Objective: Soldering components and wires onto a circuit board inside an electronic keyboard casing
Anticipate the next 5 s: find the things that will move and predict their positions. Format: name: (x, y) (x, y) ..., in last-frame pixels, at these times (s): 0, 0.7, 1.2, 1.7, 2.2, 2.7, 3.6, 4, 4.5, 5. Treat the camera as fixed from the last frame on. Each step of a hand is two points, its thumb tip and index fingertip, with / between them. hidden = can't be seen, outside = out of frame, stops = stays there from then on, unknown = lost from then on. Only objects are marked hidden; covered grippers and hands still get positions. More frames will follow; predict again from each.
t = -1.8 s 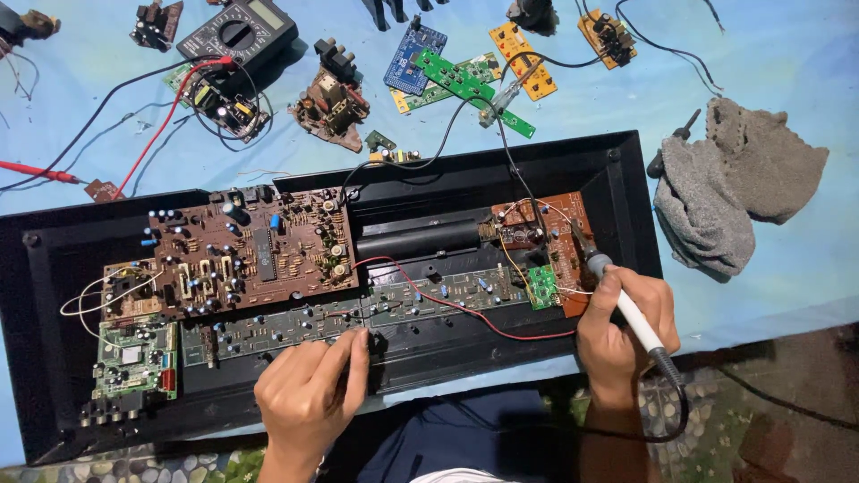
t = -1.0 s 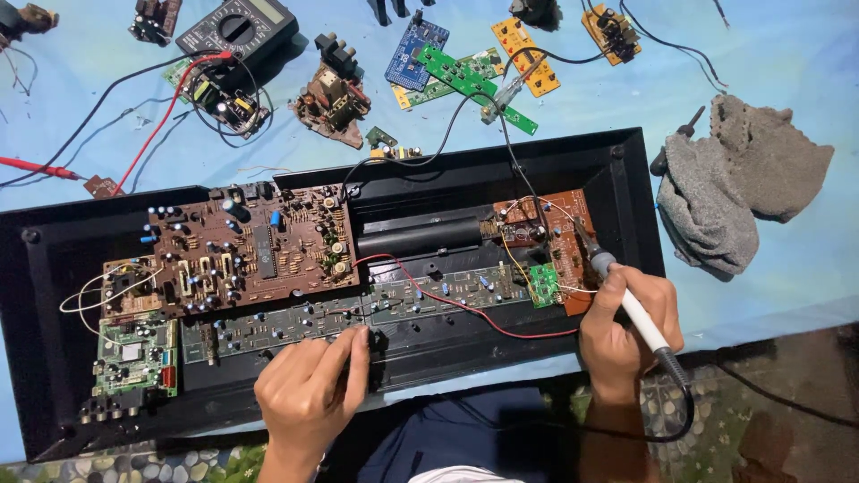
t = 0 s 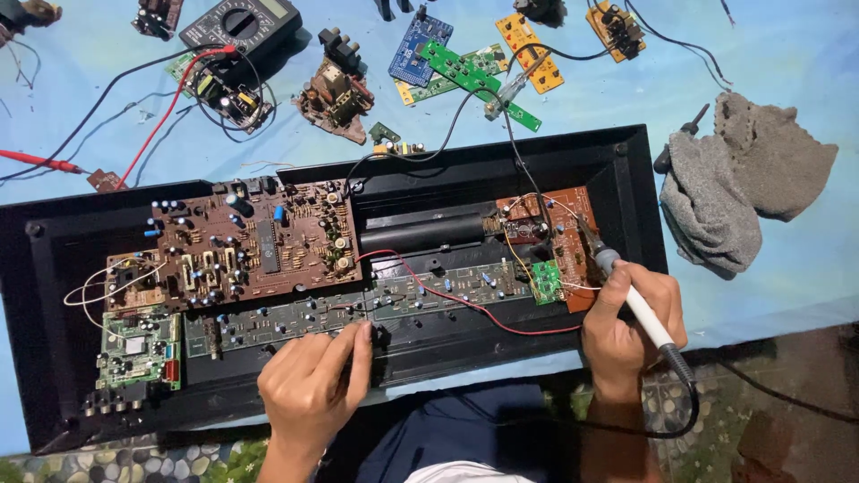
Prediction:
white-handled soldering iron: (629, 294) (633, 291) (631, 298) (638, 301) (663, 292) (716, 208) (801, 223) (676, 217) (659, 242) hidden
left hand: (357, 325)/(357, 327) (349, 341)/(342, 361) (351, 344)/(341, 365) (351, 337)/(347, 349) (352, 337)/(348, 350) (343, 334)/(343, 342) (340, 328)/(338, 342) stops
right hand: (621, 270)/(623, 267) (626, 270)/(627, 271) (620, 274)/(621, 273) (628, 277)/(632, 280) (652, 279)/(662, 270) (700, 191)/(715, 167) (794, 195)/(808, 178) (664, 226)/(669, 191) (651, 248)/(644, 194) (668, 251)/(673, 214)

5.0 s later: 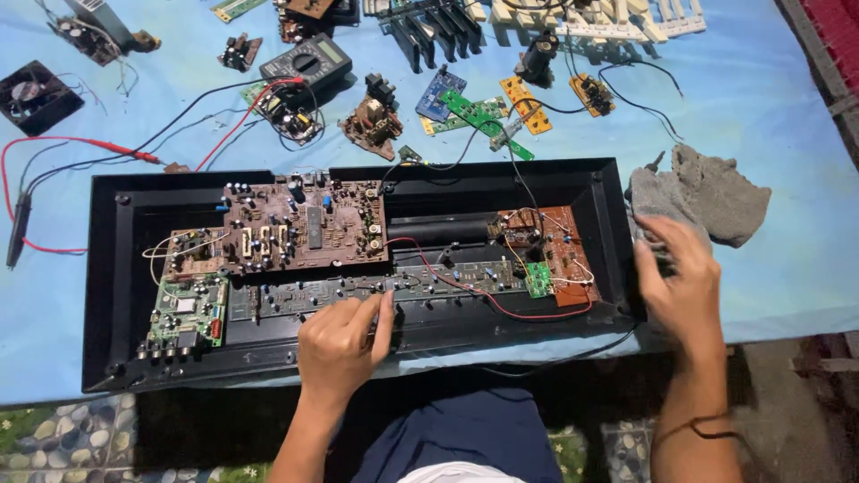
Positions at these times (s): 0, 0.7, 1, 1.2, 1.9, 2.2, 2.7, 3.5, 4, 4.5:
left hand: (381, 295)/(377, 301) (379, 293)/(378, 300) (445, 322)/(439, 325) (507, 326)/(493, 330) (588, 294)/(564, 253) (603, 292)/(559, 258) (611, 292)/(561, 254) (607, 290)/(559, 253) stops
right hand: (642, 248)/(644, 218) (562, 220)/(569, 213) (571, 221)/(575, 222) (566, 227)/(576, 229) (570, 218)/(564, 207) stops

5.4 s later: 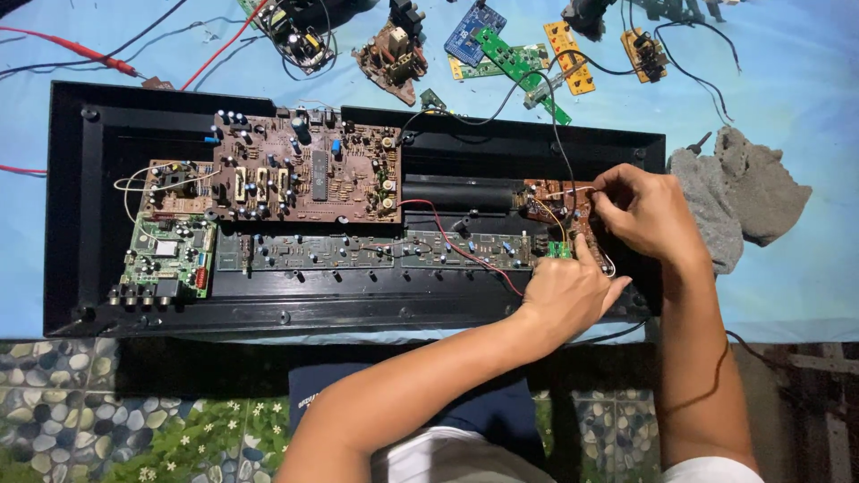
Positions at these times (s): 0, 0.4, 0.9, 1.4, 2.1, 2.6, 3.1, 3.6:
short white wire: (574, 190) (609, 168) (636, 193) (591, 282) (558, 275) (553, 276) (584, 303) (526, 303)
left hand: (625, 281)/(581, 236) (625, 275)/(575, 235) (601, 269)/(595, 239) (573, 289)/(571, 277) (535, 280)/(539, 305) (532, 280)/(545, 298) (545, 335)/(542, 359) (532, 354)/(530, 311)
right hand: (605, 204)/(600, 193) (615, 195)/(613, 185) (630, 231)/(632, 220) (610, 292)/(610, 276) (603, 277)/(609, 262) (580, 270)/(584, 266) (625, 274)/(628, 269) (563, 320)/(565, 313)

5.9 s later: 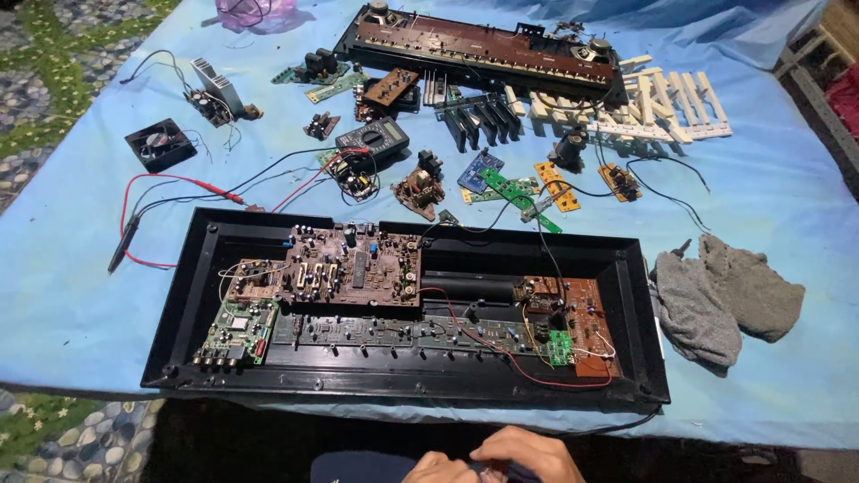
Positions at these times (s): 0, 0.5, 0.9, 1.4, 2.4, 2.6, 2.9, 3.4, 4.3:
short white wire: hidden hidden hidden hidden (478, 411) (478, 410) (490, 399) (494, 389) (533, 370)
right hand: (485, 475)/(481, 462) outside outside (490, 478)/(488, 469) (489, 406)/(485, 401) (492, 398)/(487, 393) (518, 378)/(511, 370) (521, 381)/(514, 369) (551, 362)/(551, 352)

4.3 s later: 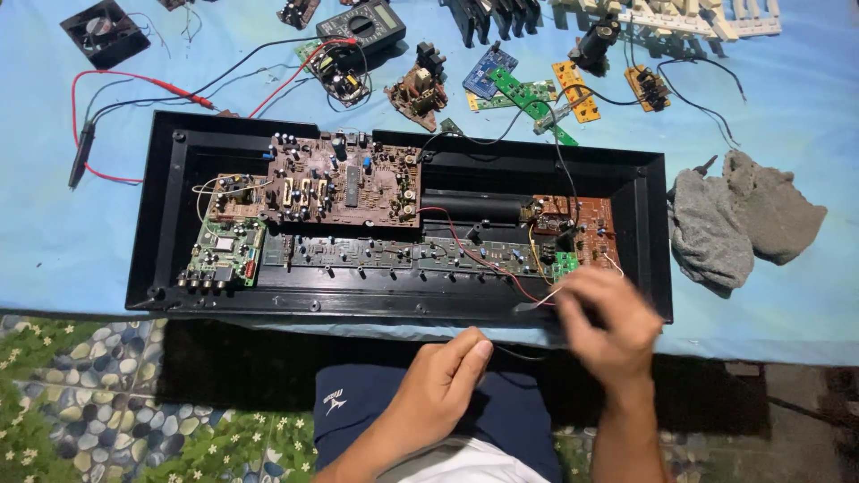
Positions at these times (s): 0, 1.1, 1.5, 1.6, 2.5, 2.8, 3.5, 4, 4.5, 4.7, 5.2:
short white wire: (545, 299) (613, 177) (612, 178) (612, 181) (608, 186) (606, 196) (599, 203) (603, 204) (604, 207) (597, 207) (591, 190)
left hand: (483, 349)/(480, 370) (418, 277)/(412, 289) (413, 282)/(407, 287) stops
right hand: (565, 291)/(568, 282) (617, 194)/(620, 184) (620, 190)/(619, 180) (618, 192)/(618, 181) (618, 192)/(619, 183) (618, 195)/(616, 185) (612, 203)/(615, 183) (612, 204)/(610, 189) (613, 203)/(611, 191) (607, 204)/(605, 191) (603, 203)/(608, 200)

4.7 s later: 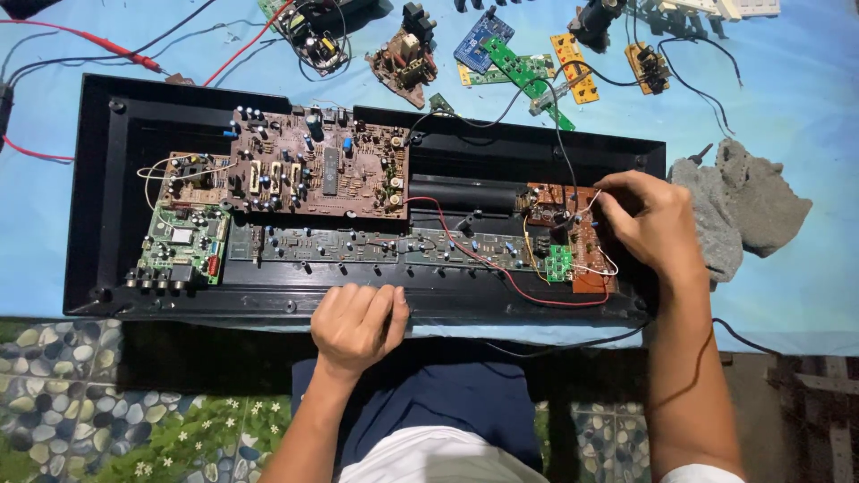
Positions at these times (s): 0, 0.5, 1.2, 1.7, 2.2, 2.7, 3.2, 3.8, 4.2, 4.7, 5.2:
short white wire: (593, 200) (589, 182) (587, 190) (580, 190) (577, 193) (578, 192) (571, 196) (569, 199) stops
right hand: (604, 198)/(602, 184) (601, 197)/(606, 193) (604, 199)/(601, 184) (597, 197)/(593, 189) (593, 194)/(588, 190) (595, 195)/(589, 190) (591, 197)/(585, 193) (583, 198)/(583, 194) stops

